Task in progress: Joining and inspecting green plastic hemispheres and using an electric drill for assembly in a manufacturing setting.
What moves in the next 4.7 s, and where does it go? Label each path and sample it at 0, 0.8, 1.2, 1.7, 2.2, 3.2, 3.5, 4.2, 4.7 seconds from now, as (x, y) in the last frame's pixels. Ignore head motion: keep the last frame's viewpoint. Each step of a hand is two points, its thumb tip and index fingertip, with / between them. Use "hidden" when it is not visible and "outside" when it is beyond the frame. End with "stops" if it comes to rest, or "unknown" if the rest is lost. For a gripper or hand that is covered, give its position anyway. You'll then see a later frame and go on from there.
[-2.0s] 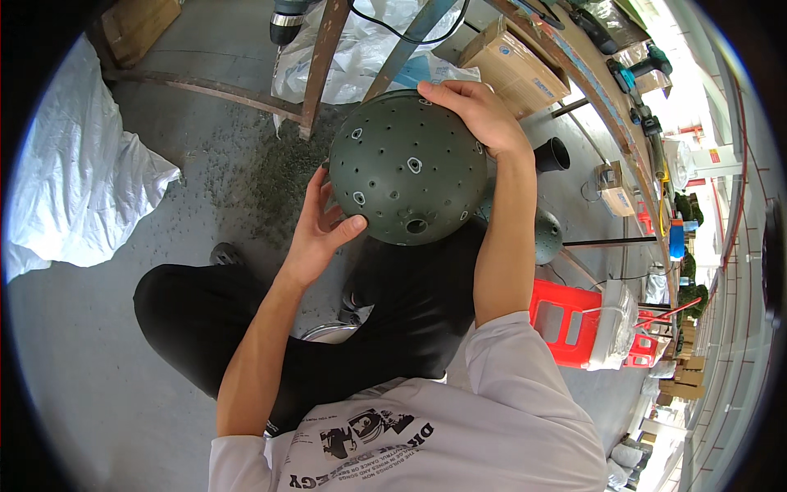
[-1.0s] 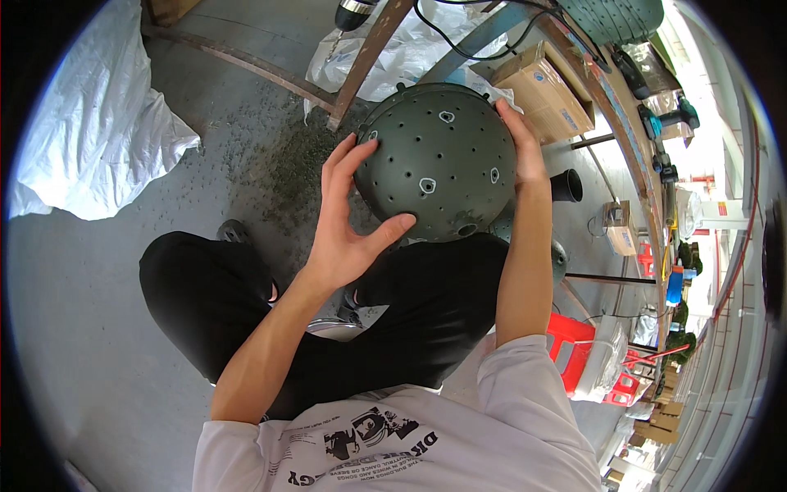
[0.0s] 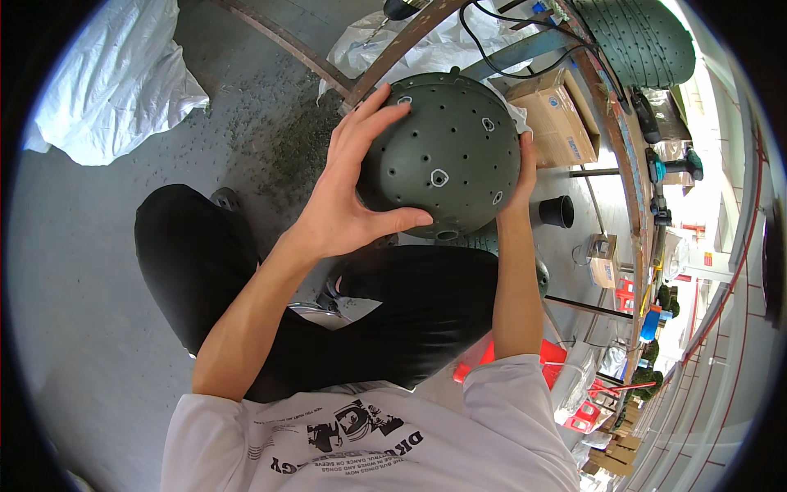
green perforated hemisphere with white circle marks: (440, 157) (424, 156) (422, 159) (424, 161) (446, 176) (450, 188) (454, 192) (456, 195) (444, 193)
left hand: (424, 218)/(404, 104) (405, 167)/(390, 105) (389, 153)/(381, 107) (402, 161)/(384, 110) (417, 200)/(402, 122) (423, 196)/(392, 141) (411, 175)/(398, 150) (423, 209)/(401, 155) (433, 216)/(388, 155)
right hand: (530, 134)/(500, 127) (510, 122)/(480, 125) (507, 121)/(476, 125) (507, 118)/(479, 123) (517, 121)/(498, 126) (513, 130)/(495, 134) (507, 136)/(492, 141) (508, 138)/(492, 140) (498, 137)/(480, 142)

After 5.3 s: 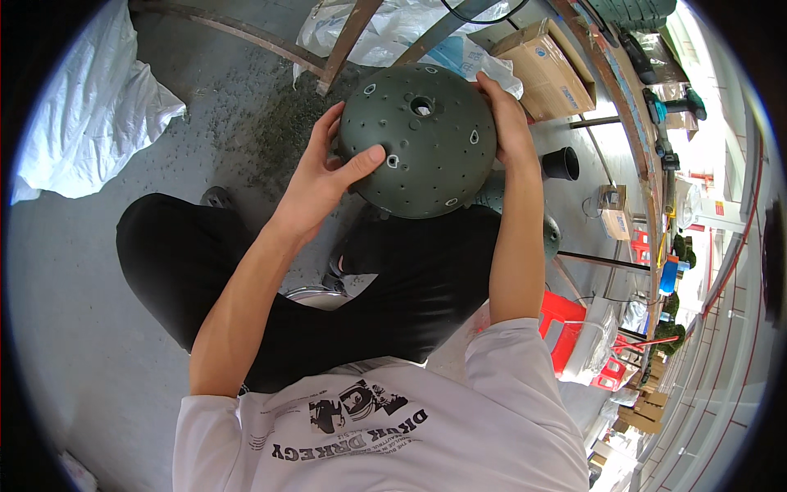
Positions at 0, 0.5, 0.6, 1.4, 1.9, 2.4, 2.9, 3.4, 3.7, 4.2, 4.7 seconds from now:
green perforated hemisphere with white circle marks: (418, 141) (423, 142) (422, 142) (425, 138) (434, 185) (416, 201) (408, 201) (406, 196) (403, 200) (423, 217) (445, 208)
left hand: (387, 155)/(343, 111) (402, 180)/(351, 112) unknown
right hand: (482, 74)/(462, 88) (486, 75)/(469, 87) (486, 75)/(468, 87) (507, 78)/(488, 79) (502, 204)/(512, 175) (470, 247)/(508, 205) (438, 287)/(448, 179) (442, 277)/(435, 154) (433, 279)/(437, 161) (441, 207)/(483, 152) (515, 165)/(500, 140)

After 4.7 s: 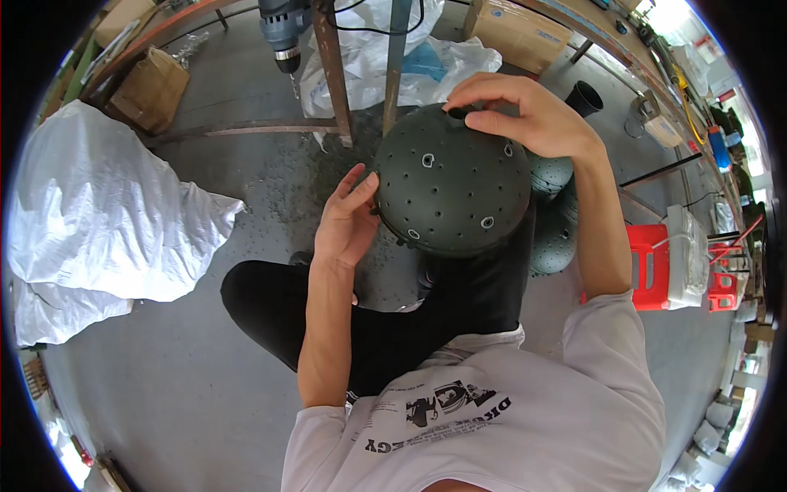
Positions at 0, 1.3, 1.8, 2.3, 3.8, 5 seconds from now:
green perforated hemisphere with white circle marks: (453, 181) (384, 135) (406, 139) (413, 128) (402, 161) (385, 181)
left hand: (368, 173)/(370, 160) (399, 195)/(385, 168) (430, 221)/(423, 203) (403, 206)/(365, 153) (323, 175)/(353, 159) (306, 182)/(331, 168)
right hand: (474, 120)/(454, 109) (431, 81)/(413, 105) (448, 70)/(428, 73) (469, 57)/(449, 65) (430, 83)/(433, 99) (419, 145)/(415, 124)

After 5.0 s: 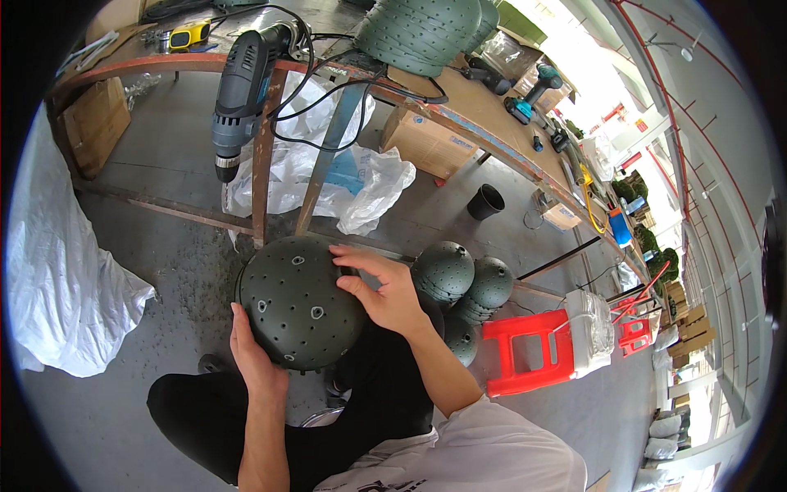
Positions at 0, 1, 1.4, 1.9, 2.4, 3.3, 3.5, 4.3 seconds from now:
green perforated hemisphere with white circle marks: (303, 303) (505, 105) (498, 104) stops
plain green dimpled hemisphere: hidden (300, 301) (300, 310) (323, 279) (326, 278) (300, 248) (360, 150) (374, 150)
left hand: (233, 305)/(256, 290) (236, 302)/(259, 299) (223, 306)/(252, 308) (261, 126)/(200, 99) unknown
right hand: (343, 281)/(341, 260) (530, 57)/(535, 63) (277, 233)/(279, 241) (292, 241)/(308, 239) (297, 231)/(311, 234) (319, 177)/(309, 185) (394, 158)/(378, 153) (398, 149)/(372, 149)

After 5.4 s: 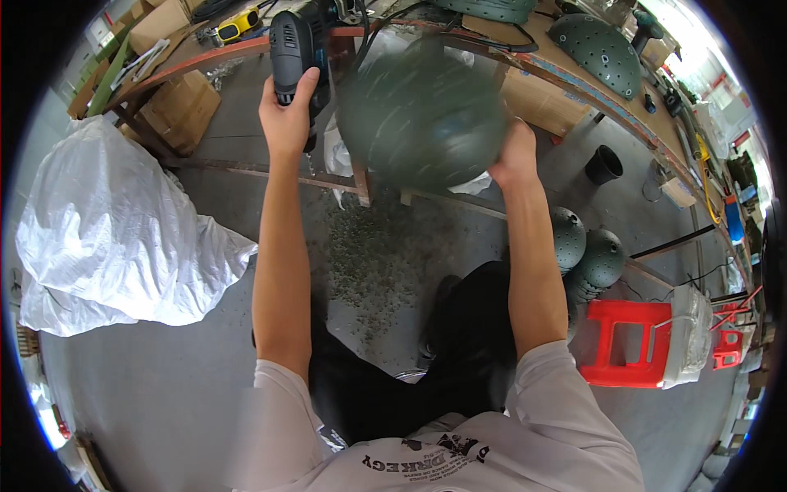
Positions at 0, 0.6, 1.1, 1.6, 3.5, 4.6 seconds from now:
plain green dimpled hemisphere: (422, 119) (434, 109) (454, 167) (437, 96) (605, 214) (474, 178)
left hand: (316, 69)/(301, 70) (318, 80)/(271, 71) (303, 77)/(294, 74) (303, 76)/(294, 75) (309, 64)/(337, 75) (307, 67)/(337, 77)
right hand: (494, 104)/(477, 101) (505, 95)/(477, 107) (490, 104)/(468, 112) (506, 109)/(485, 109) (574, 141)/(541, 144) (551, 157)/(529, 149)

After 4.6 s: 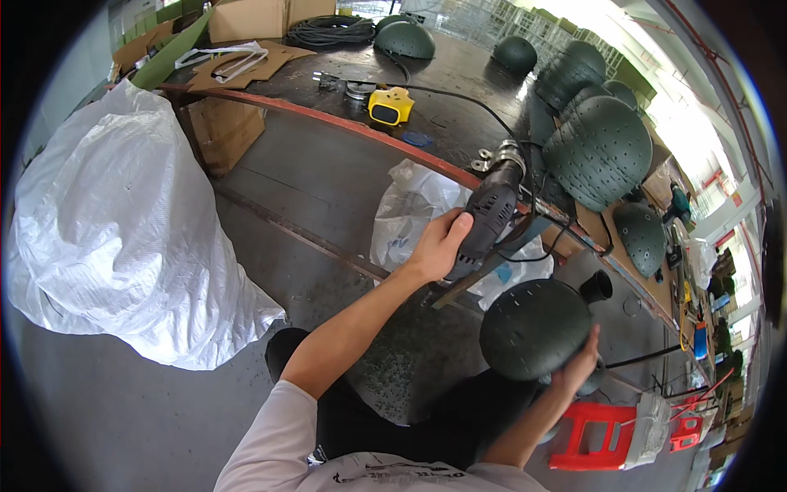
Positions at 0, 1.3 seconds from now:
plain green dimpled hemisphere: (536, 328) (320, 241)
left hand: (467, 216)/(472, 223) (293, 150)/(290, 197)
right hand: (593, 326)/(580, 317) (365, 68)/(382, 67)

